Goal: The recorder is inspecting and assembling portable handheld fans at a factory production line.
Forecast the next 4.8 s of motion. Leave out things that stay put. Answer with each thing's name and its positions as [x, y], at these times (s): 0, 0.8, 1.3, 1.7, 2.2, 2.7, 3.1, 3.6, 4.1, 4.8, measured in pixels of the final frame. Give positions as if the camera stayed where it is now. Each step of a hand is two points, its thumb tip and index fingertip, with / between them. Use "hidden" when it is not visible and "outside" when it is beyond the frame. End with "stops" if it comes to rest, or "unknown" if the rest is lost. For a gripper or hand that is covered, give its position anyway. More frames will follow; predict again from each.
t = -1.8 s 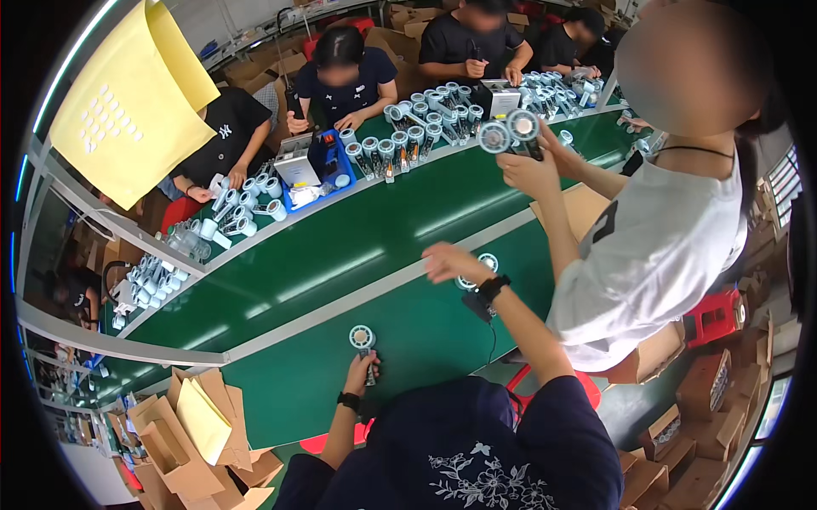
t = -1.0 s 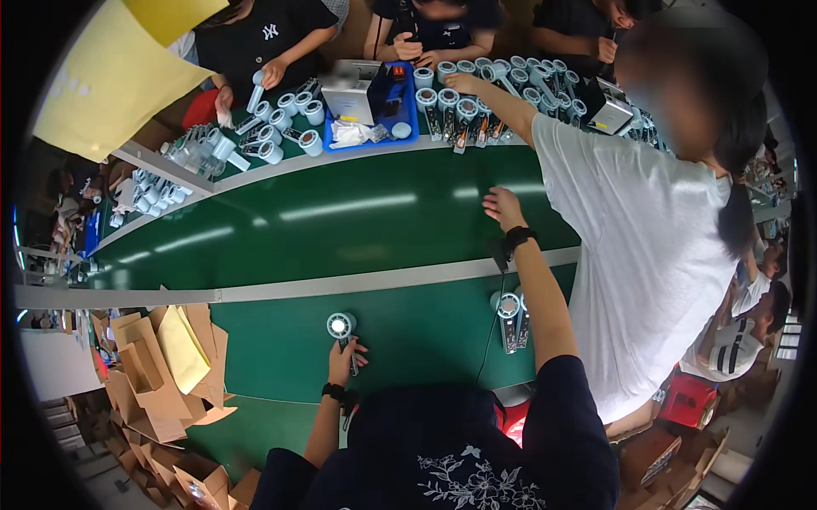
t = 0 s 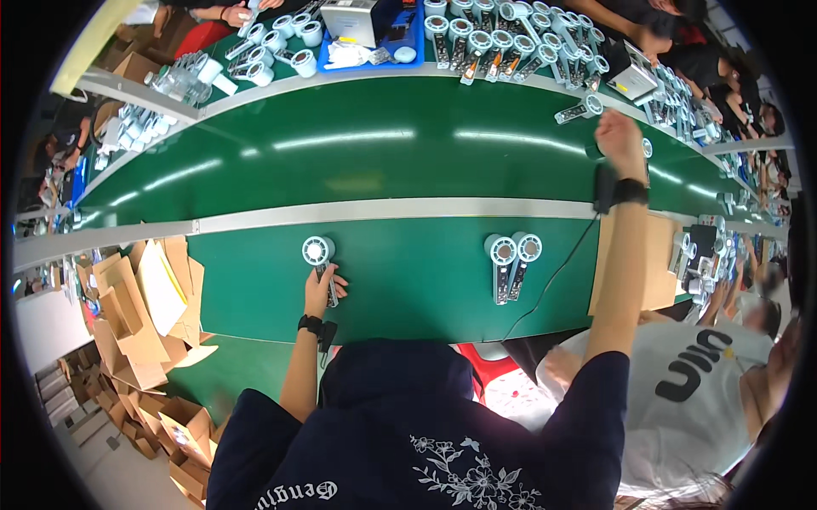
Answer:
light blue handheld fan: [322, 264] [308, 270] [314, 246] [312, 244] [339, 272] [347, 276] [339, 273] [338, 275] stops
light blue handheld fan: [581, 110] [567, 111] [493, 111] [431, 173] [419, 233] [439, 204] [453, 197] [407, 261] [404, 269] [401, 258]
left hand: [329, 265]/[334, 267] [307, 280]/[317, 272] [310, 260]/[324, 248] [308, 261]/[328, 240] [335, 289]/[357, 270] [345, 293]/[365, 275] [337, 289]/[357, 267] [336, 296]/[352, 272] [343, 306]/[356, 274] [342, 310]/[352, 274]
right hand: [616, 112]/[607, 110] [552, 103]/[550, 117] [484, 119]/[478, 125] [441, 192]/[408, 190] [421, 269]/[431, 249] [451, 217]/[422, 217] [458, 214]/[434, 208] [421, 284]/[398, 271] [416, 295]/[398, 278] [412, 283]/[400, 271]

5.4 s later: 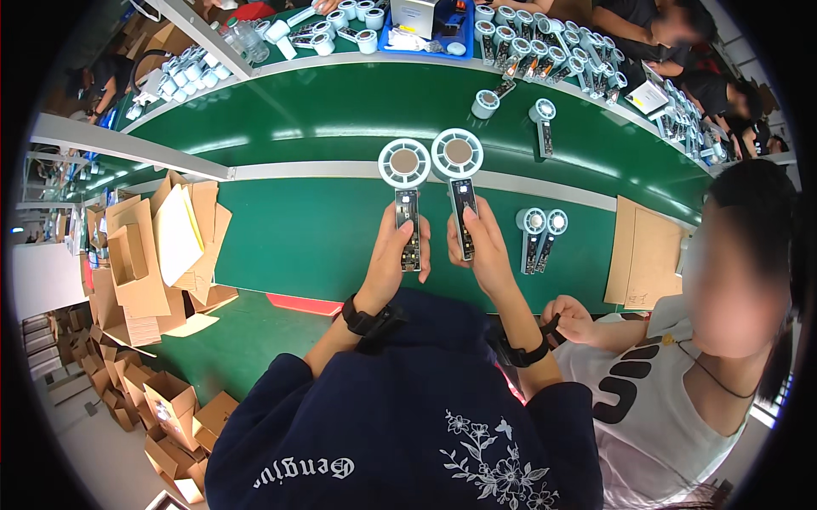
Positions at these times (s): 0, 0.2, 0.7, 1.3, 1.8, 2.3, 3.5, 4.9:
light blue handheld fan: [406, 196] [413, 193] [431, 199] [454, 193] [445, 190] [439, 188] [463, 200] [512, 229]
light blue handheld fan: [461, 186] [465, 185] [478, 195] [497, 185] [493, 181] [483, 178] [494, 203] [562, 246]
left hand: [407, 221]/[417, 198] [412, 219]/[420, 195] [422, 222]/[432, 201] [442, 214]/[450, 197] [435, 211]/[447, 193] [429, 207]/[442, 187] [453, 209]/[463, 207] [507, 239]/[500, 240]
right hand: [469, 209]/[453, 200] [474, 208]/[456, 198] [486, 219]/[471, 209] [503, 209]/[487, 204] [500, 207]/[485, 201] [491, 204]/[476, 200] [499, 217]/[483, 216] [556, 253]/[559, 251]

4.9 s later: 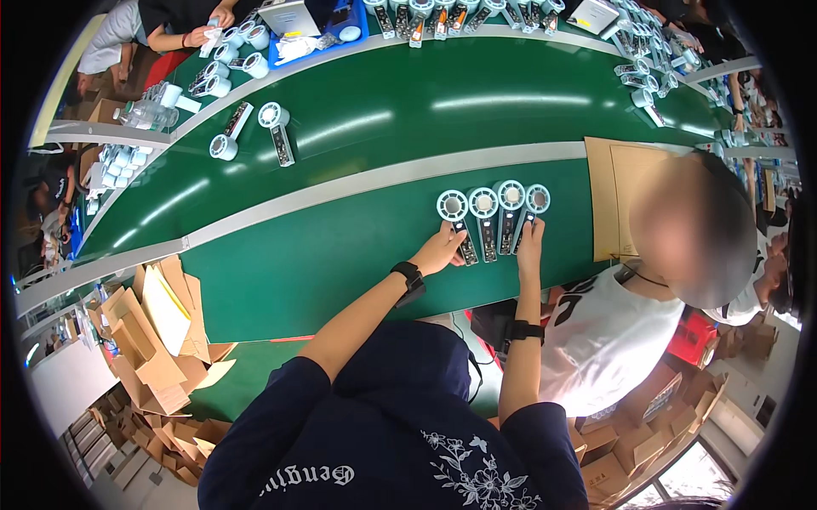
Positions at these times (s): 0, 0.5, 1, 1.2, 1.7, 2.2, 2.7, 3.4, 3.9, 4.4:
light blue handheld fan: [230, 135] [230, 135] [169, 144] [147, 155] [207, 263] [294, 334] [268, 342] [193, 361] [180, 350] [164, 367]
light blue handheld fan: [277, 130] [277, 130] [210, 141] [212, 146] [172, 196] [327, 320] [335, 376] [189, 409] [176, 386] [171, 379]
left hand: [462, 227]/[458, 226] [248, 178]/[242, 174] [226, 163]/[202, 158] [204, 173]/[190, 173] [256, 248]/[297, 232] [308, 277]/[328, 282] [299, 284]/[313, 284] [263, 312]/[270, 281] [263, 294]/[270, 262] [245, 305]/[250, 277]
right hand: [526, 222]/[529, 217] [354, 203]/[355, 193] [259, 174]/[272, 159] [264, 173]/[272, 161] [291, 210]/[299, 210] [378, 247]/[383, 249] [397, 273]/[389, 276] [318, 310]/[311, 303] [309, 292]/[304, 283] [291, 292]/[286, 284]

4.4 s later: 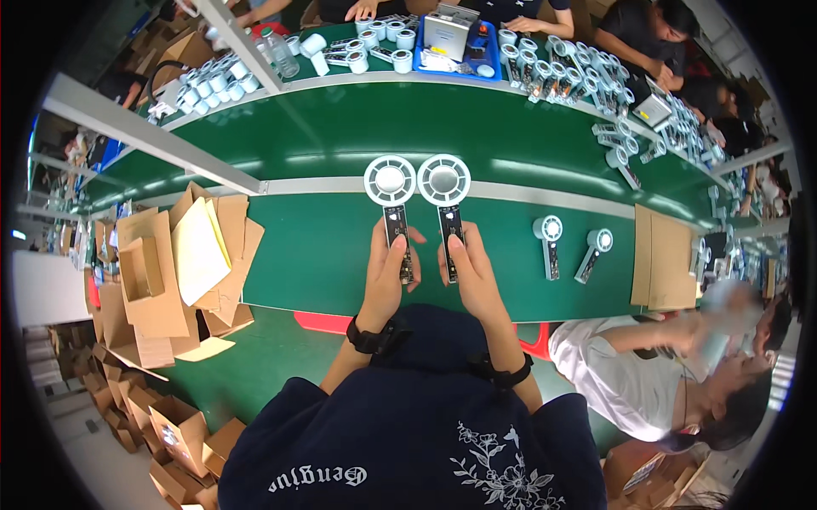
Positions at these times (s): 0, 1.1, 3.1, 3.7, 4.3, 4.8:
light blue handheld fan: [394, 212] [399, 197] [386, 235] [390, 226] [448, 233] [514, 257]
light blue handheld fan: [448, 212] [447, 202] [511, 237] [549, 247] [572, 240] [563, 248]
left hand: [399, 236]/[403, 215] [405, 225]/[404, 206] [385, 248]/[390, 237] [384, 236]/[393, 230] [438, 241]/[439, 251] [507, 273]/[497, 273]
right hand: [454, 237]/[440, 232] [455, 229]/[446, 229] [508, 249]/[508, 241] [549, 261]/[539, 263] [565, 256]/[553, 259] [552, 262]/[554, 268]

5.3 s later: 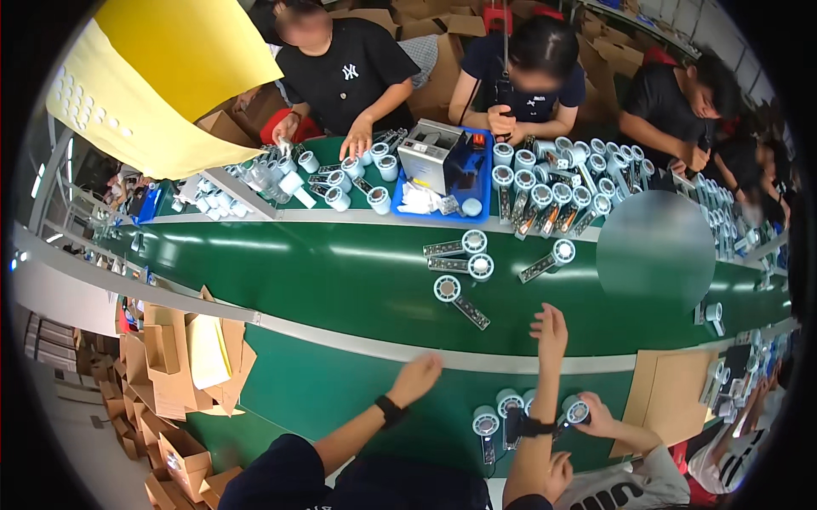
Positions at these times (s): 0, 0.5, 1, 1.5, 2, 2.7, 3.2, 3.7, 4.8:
light blue handheld fan: [458, 300] [436, 291] [387, 378] [341, 382] [332, 379] [353, 413] [358, 420] [355, 416] [361, 422]
light blue handheld fan: [550, 260] [532, 257] [530, 259] [486, 361] [438, 427] [379, 439] [386, 438] [378, 439] [384, 452]
left hand: [445, 365]/[443, 368] [449, 297]/[426, 301] [396, 390]/[396, 384] [344, 402]/[346, 384] [335, 399]/[343, 385] [354, 430]/[364, 407] [360, 436]/[368, 413] [360, 433]/[368, 412] [363, 437]/[376, 425]
right hand: [548, 313]/[542, 312] [506, 253]/[516, 265] [518, 262]/[518, 266] [484, 372]/[475, 372] [449, 438]/[438, 425] [395, 447]/[388, 437] [401, 447]/[395, 436] [393, 448]/[388, 438] [397, 458]/[392, 450]

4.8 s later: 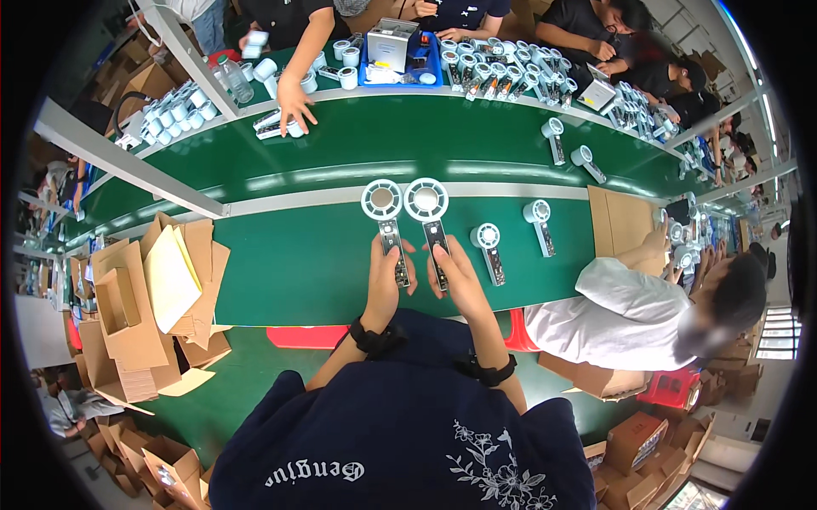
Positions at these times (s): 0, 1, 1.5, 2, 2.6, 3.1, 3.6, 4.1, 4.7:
light blue handheld fan: [388, 226] [399, 235] [408, 230] [347, 242] [434, 259] [457, 253] [476, 254] [485, 254] [481, 245]
light blue handheld fan: [433, 226] [447, 223] [448, 219] [495, 274] [503, 328] [534, 314] [528, 268] [503, 245] [510, 232]
light blue handheld fan: [554, 139] [554, 139] [554, 139] [554, 139] [554, 139] [554, 139] [554, 139] [554, 139] [454, 89]
light blue handheld fan: [587, 162] [587, 162] [587, 162] [587, 162] [587, 162] [587, 162] [587, 162] [587, 162] [491, 121]
left hand: [392, 248]/[400, 235] [397, 251]/[408, 242] [398, 242]/[409, 236] [329, 241]/[338, 243] [395, 245]/[406, 248] [419, 246]/[424, 252] [441, 255]/[444, 259] [458, 267]/[453, 272] [426, 152]/[408, 147]
right hand: [439, 246]/[426, 250] [462, 237]/[434, 245] [453, 233]/[436, 242] [496, 292]/[491, 297] [503, 339]/[502, 339] [536, 324]/[526, 330] [533, 272]/[520, 282] [503, 254]/[501, 262] [477, 173]/[487, 162]

